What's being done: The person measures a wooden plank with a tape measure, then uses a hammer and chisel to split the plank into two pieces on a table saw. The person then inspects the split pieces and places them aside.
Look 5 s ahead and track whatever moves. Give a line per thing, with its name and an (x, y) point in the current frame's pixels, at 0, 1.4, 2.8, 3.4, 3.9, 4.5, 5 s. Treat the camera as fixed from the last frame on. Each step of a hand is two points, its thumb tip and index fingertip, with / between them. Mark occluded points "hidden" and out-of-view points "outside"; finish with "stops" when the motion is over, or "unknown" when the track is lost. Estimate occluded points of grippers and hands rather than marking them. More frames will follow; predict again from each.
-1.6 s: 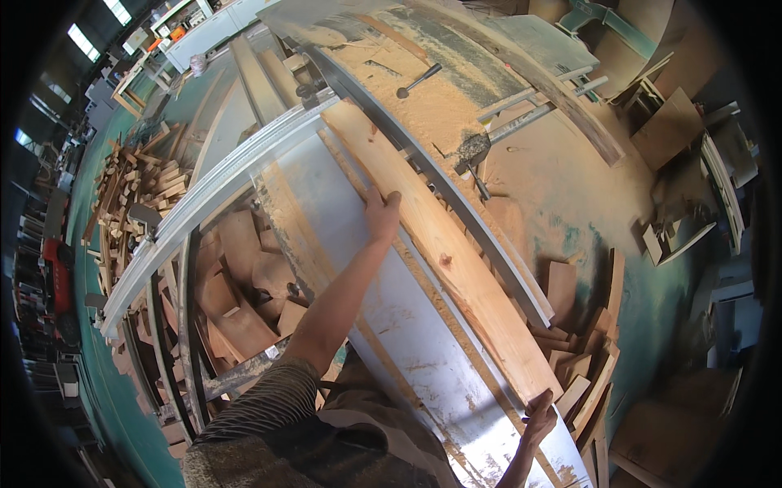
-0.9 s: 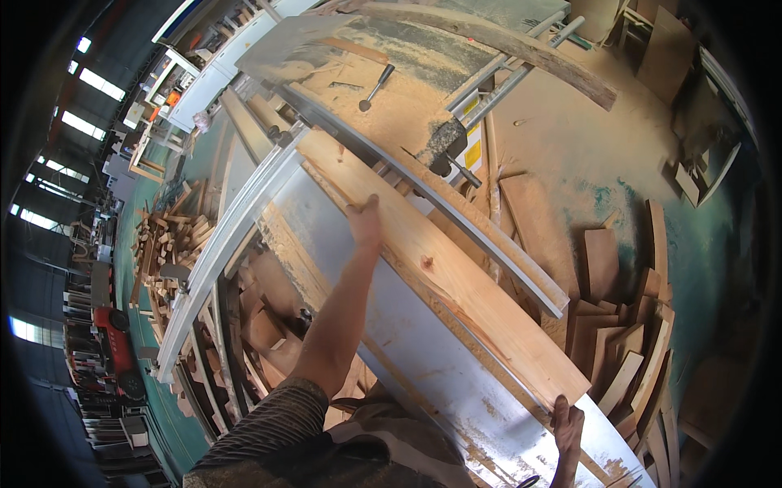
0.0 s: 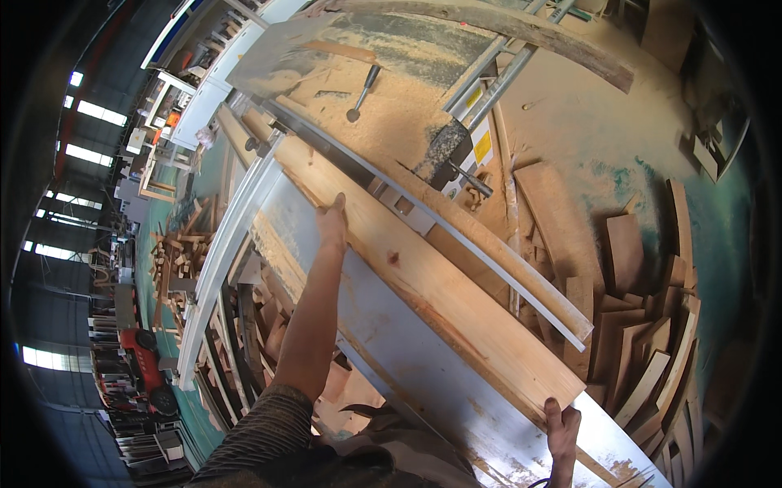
thick pine plank: (409, 260) (402, 262) (408, 248) (393, 242) (392, 243) (427, 283) (426, 280)
left hand: (339, 194)/(335, 200) (326, 197)/(326, 196) (340, 194)/(336, 192) (330, 185)/(326, 186) (327, 185)/(322, 186) (312, 173)/(321, 176) (308, 172)/(320, 173)
right hand: (554, 398)/(550, 412) (541, 406)/(537, 408) (551, 393)/(548, 402) (536, 381)/(532, 397) (534, 381)/(531, 398) (530, 387)/(529, 401) (525, 386)/(525, 397)

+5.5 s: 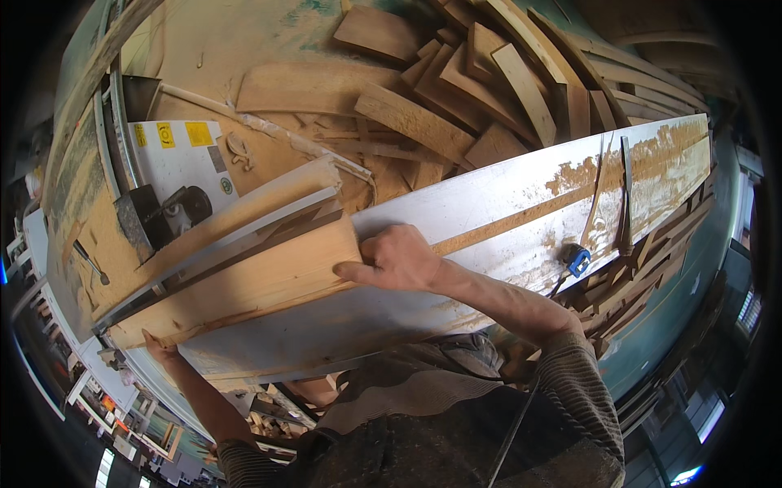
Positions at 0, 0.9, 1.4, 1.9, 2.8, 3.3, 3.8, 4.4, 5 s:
thick pine plank: (230, 289) (230, 294) (221, 275) (221, 290) (221, 290) (221, 290) (237, 309) (242, 311) (198, 304)
blue tape measure: (577, 260) (577, 260) (577, 260) (561, 258) (519, 269) (526, 265) (526, 265) (526, 265) hidden
left hand: (142, 328)/(147, 316) (144, 327)/(150, 316) (162, 332)/(168, 324) (331, 327)/(309, 313) (253, 336)/(254, 335) (173, 348)/(183, 349) (150, 348)/(160, 336) (152, 342)/(160, 330) (156, 320)/(165, 314)
right hand: (346, 273)/(378, 267) (344, 268)/(387, 263) (454, 220)/(463, 216) (553, 256)/(561, 239) (513, 280)/(523, 250) (400, 263)/(406, 249) (375, 274)/(364, 213) (376, 261)/(376, 220) (356, 245)/(381, 238)

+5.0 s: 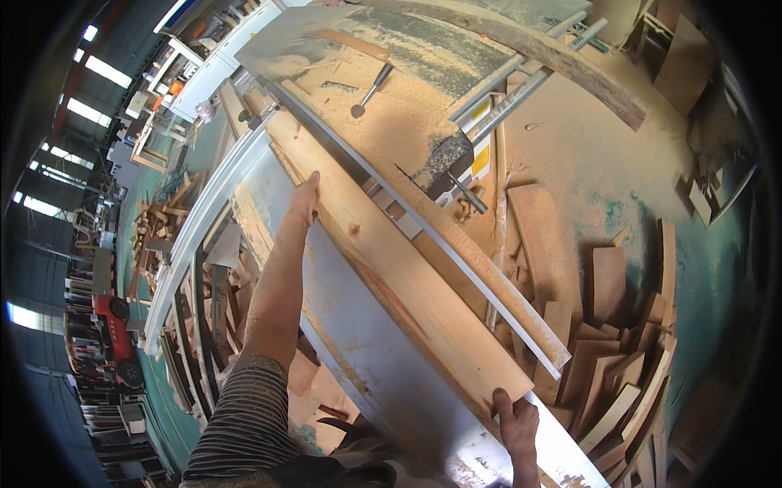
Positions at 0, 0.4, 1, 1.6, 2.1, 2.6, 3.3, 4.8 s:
thick pine plank: (373, 242) (372, 225) (366, 214) (358, 204) (352, 199) (348, 192) (344, 183) (329, 165)
metal sliding saw table: (360, 329) (363, 318) (358, 307) (349, 296) (346, 288) (340, 282) (333, 272) (315, 242)
left hand: (317, 172)/(321, 180) (322, 166)/(325, 177) (320, 159)/(319, 172) (315, 153)/(316, 165) (310, 147)/(311, 160) (306, 142)/(309, 153) (303, 137)/(307, 147) (294, 125)/(300, 134)
right hand: (499, 392)/(501, 402) (502, 384)/(498, 403) (493, 373)/(490, 393) (483, 361)/(481, 385) (479, 354)/(473, 375) (475, 342)/(470, 369) (465, 327)/(462, 358) (435, 293)/(435, 322)

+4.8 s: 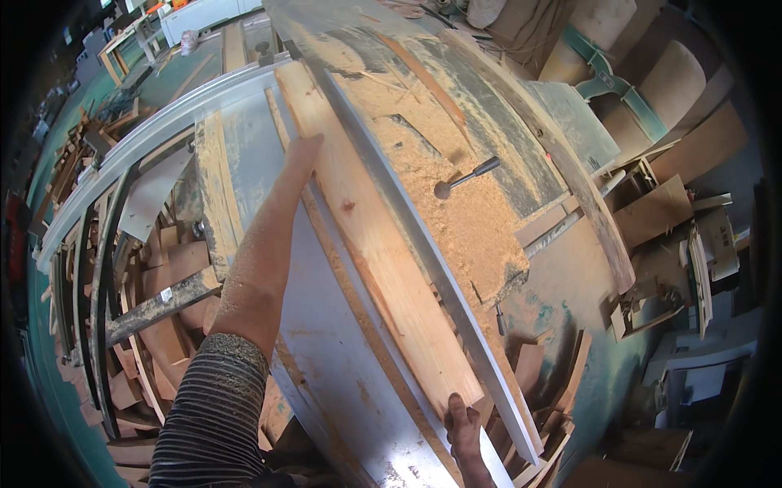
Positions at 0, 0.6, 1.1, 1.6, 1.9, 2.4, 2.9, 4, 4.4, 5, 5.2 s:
thick pine plank: (364, 222) (357, 202) (350, 198) (347, 190) (343, 183) (336, 171) (333, 163) (322, 141) (318, 134) (313, 129) (310, 124)
metal sliding saw table: (336, 323) (322, 302) (315, 296) (313, 282) (307, 274) (301, 258) (296, 247) (290, 219) (286, 209) (277, 195) (277, 191)
left hand: (322, 135)/(318, 146) (317, 129)/(308, 140) (313, 123)/(306, 135) (311, 117)/(303, 128) (308, 113)/(299, 123) (303, 105)/(296, 117) (301, 99)/(296, 110) (295, 86)/(290, 98) (294, 81)/(288, 94) (290, 75)/(287, 89) (281, 75)/(288, 87)
right hand: (454, 398)/(447, 420) (452, 382)/(449, 410) (444, 378)/(434, 395) (437, 367)/(426, 395) (433, 360)/(422, 390) (426, 345)/(415, 375) (420, 330)/(410, 363) (401, 293)/(404, 325) (396, 277)/(394, 312) (386, 259)/(378, 294) (382, 255)/(371, 290)

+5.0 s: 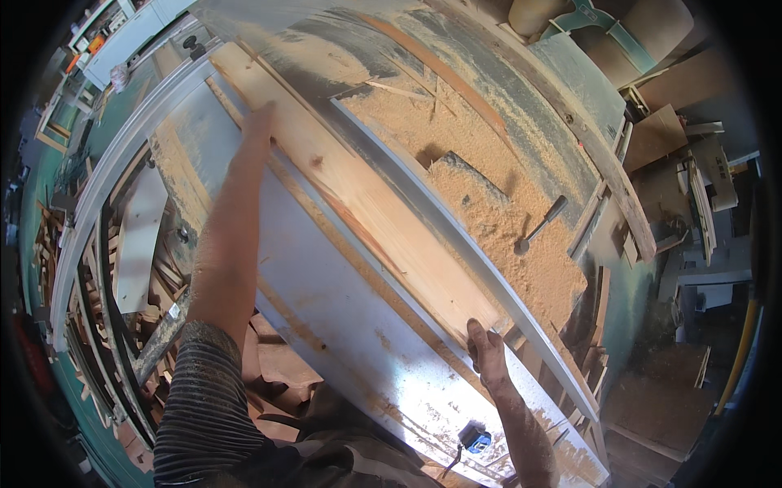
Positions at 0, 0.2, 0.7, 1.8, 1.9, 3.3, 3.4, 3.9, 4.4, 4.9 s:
thick pine plank: (343, 183) (343, 184) (345, 192) (335, 178) (332, 176) (311, 151) (309, 147) (297, 133) (287, 122) (279, 114)
long thin wood strip: hidden hidden hidden hidden hidden hidden hidden (304, 108) (298, 101) (291, 97)
metal sliding saw table: (336, 281) (339, 284) (343, 296) (331, 285) (330, 284) (313, 256) (311, 253) (299, 236) (288, 224) (279, 215)
left hand: (271, 99)/(271, 114) (266, 110)/(277, 119) (326, 166)/(310, 153) (314, 155)/(297, 147) (311, 154)/(294, 144) (289, 124)/(276, 121) (287, 122)/(273, 120) (277, 110)/(265, 110) (267, 99)/(258, 101) (258, 89)/(250, 91)
right hand: (475, 320)/(473, 350) (471, 318)/(465, 347) (460, 313)/(453, 339) (445, 308)/(435, 330) (445, 305)/(435, 330) (410, 268)/(404, 297) (407, 265)/(400, 293) (390, 245)/(385, 275) (373, 226)/(368, 256) (354, 208)/(351, 235)

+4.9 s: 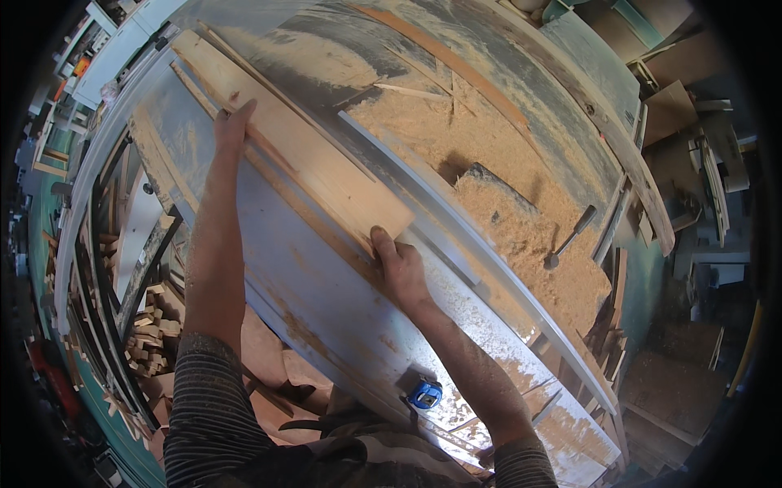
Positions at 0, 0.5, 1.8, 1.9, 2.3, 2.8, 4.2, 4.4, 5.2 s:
thick pine plank: (279, 129) (269, 121) (249, 104) (240, 106) (237, 118) (235, 112) (234, 115) (226, 112) (218, 125)
long thin wood strip: (288, 105) (284, 98) (285, 87) (285, 87) (285, 87) (286, 81) (706, 267) (710, 297) (710, 326)
metal sliding saw table: (293, 238) (285, 222) (276, 233) stops
left hand: (250, 100)/(242, 101) (243, 92)/(236, 94) (252, 127)/(252, 135) (243, 139)/(246, 147) (240, 155)/(237, 153) (240, 152)/(236, 150) (242, 159)/(226, 148) (243, 155)/(223, 138) (212, 162)/(216, 137)
right hand: (376, 234)/(374, 257) (359, 215)/(363, 247) (470, 67)/(482, 74) (434, 49)/(447, 52) (312, 50)/(326, 47) (296, 91)/(301, 81) (691, 327)/(689, 328) (677, 366)/(674, 368) (650, 404)/(650, 398)

